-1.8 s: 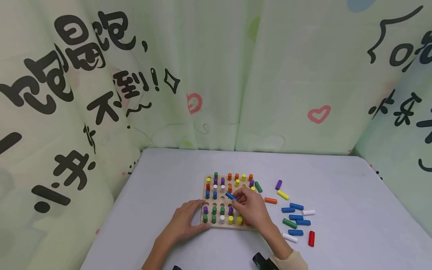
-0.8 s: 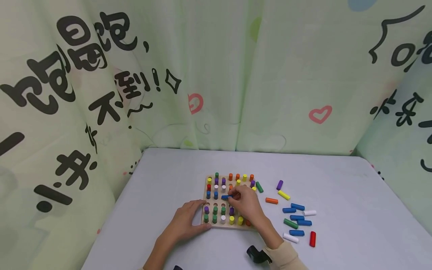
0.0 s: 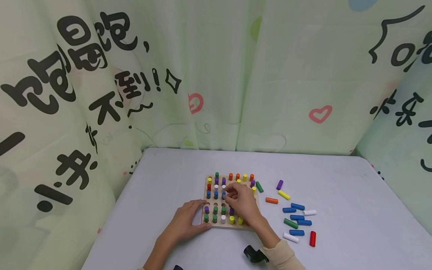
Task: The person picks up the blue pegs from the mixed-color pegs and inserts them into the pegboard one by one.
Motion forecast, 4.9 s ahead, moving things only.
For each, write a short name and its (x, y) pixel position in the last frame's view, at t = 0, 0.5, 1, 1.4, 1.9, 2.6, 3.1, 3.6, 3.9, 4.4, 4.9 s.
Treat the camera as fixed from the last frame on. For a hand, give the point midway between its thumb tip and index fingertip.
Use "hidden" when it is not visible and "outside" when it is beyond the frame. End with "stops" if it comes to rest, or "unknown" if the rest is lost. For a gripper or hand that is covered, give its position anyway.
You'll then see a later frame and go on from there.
right hand: (230, 192) (232, 195) (238, 198) (247, 199) (260, 200) (273, 202) (282, 205) (289, 206) (292, 207) stops

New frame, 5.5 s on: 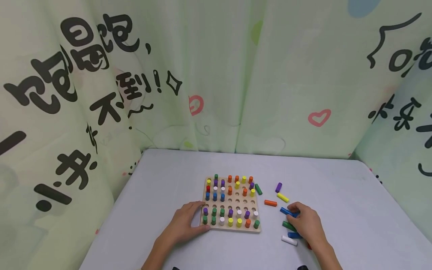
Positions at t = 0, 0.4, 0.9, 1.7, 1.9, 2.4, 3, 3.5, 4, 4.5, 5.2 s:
blue peg: (287, 212) (286, 211) (285, 209) (275, 205) (271, 204) (262, 202) (254, 201) (250, 206) (245, 205) (240, 201) (234, 199)
right hand: (292, 211) (291, 211) (290, 209) (279, 206) (276, 204) (267, 202) (259, 201) (254, 200) (249, 199) (244, 196) (239, 196)

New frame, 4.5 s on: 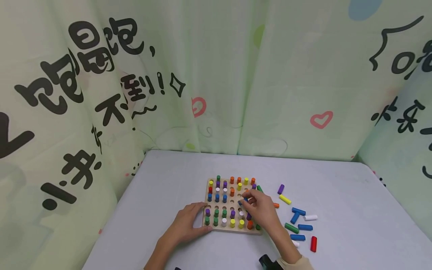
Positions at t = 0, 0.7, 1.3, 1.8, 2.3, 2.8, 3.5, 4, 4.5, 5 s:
blue peg: (242, 202) (236, 200) (234, 199) stops
right hand: (246, 198) (241, 198) (240, 197) (239, 197) (239, 197) (243, 199) (253, 204) (260, 203) (266, 205) (271, 207)

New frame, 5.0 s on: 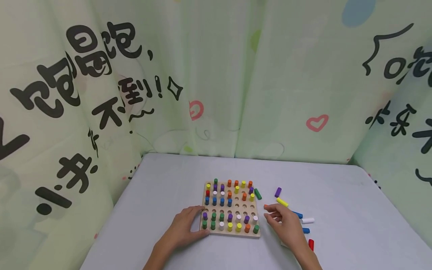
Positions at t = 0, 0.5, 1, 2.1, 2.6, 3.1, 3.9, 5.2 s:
right hand: (269, 209) (276, 214) (284, 216) (294, 217) (299, 217) (298, 217) (296, 215) (295, 219)

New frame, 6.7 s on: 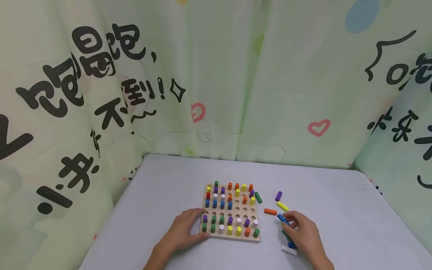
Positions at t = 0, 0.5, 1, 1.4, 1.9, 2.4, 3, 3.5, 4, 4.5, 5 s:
blue peg: (283, 220) (276, 218) (270, 213) (266, 212) (261, 211) (257, 211) (252, 210) (247, 209) (241, 207) (239, 206) (238, 206)
right hand: (287, 219) (280, 217) (274, 213) (270, 211) (265, 210) (261, 209) (256, 209) (252, 207) (247, 206) (244, 204) (250, 207)

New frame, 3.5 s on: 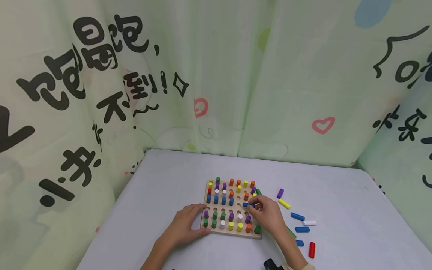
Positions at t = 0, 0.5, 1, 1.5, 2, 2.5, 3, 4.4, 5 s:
blue peg: (248, 205) (242, 204) (241, 203) stops
right hand: (253, 204) (248, 203) (246, 201) (252, 204) (261, 209) (269, 209) (278, 211) (298, 212) (301, 214)

